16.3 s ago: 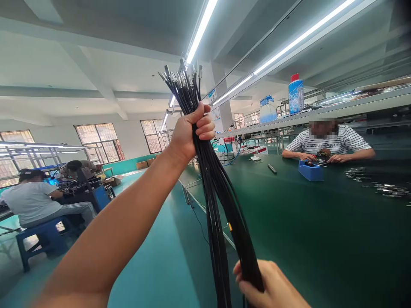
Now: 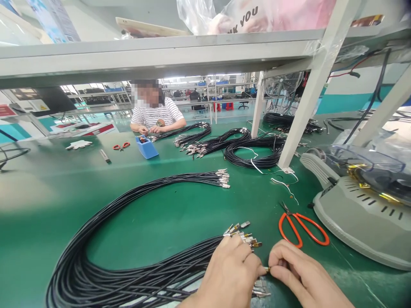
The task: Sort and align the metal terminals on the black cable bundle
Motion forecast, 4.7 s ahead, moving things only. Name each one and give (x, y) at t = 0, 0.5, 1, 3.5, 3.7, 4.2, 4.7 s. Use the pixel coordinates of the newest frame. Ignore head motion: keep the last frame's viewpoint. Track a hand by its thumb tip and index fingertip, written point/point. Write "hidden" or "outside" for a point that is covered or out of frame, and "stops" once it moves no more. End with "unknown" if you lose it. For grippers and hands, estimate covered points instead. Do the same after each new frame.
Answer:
black cable bundle with metal terminals: (80, 248) (82, 245) (80, 245) (82, 241) (81, 239) (75, 247) (74, 249)
left hand: (261, 265)/(256, 272) (269, 286)/(257, 302) (267, 276)/(267, 289) (253, 282)/(245, 299) (239, 258)/(241, 264) (237, 262)/(240, 264) (245, 267)/(247, 275)

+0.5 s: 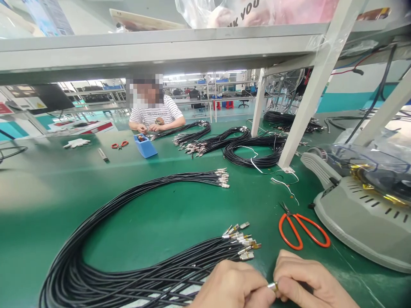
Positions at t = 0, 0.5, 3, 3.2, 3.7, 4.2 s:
left hand: (268, 291)/(256, 307) (267, 281)/(266, 294) (253, 286)/(243, 304) (238, 261)/(240, 267) (236, 264)/(239, 266) (244, 270)/(245, 278)

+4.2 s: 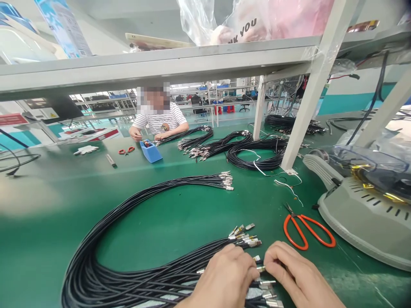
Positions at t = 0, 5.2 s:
left hand: (251, 268)/(253, 277) (259, 274)/(249, 295)

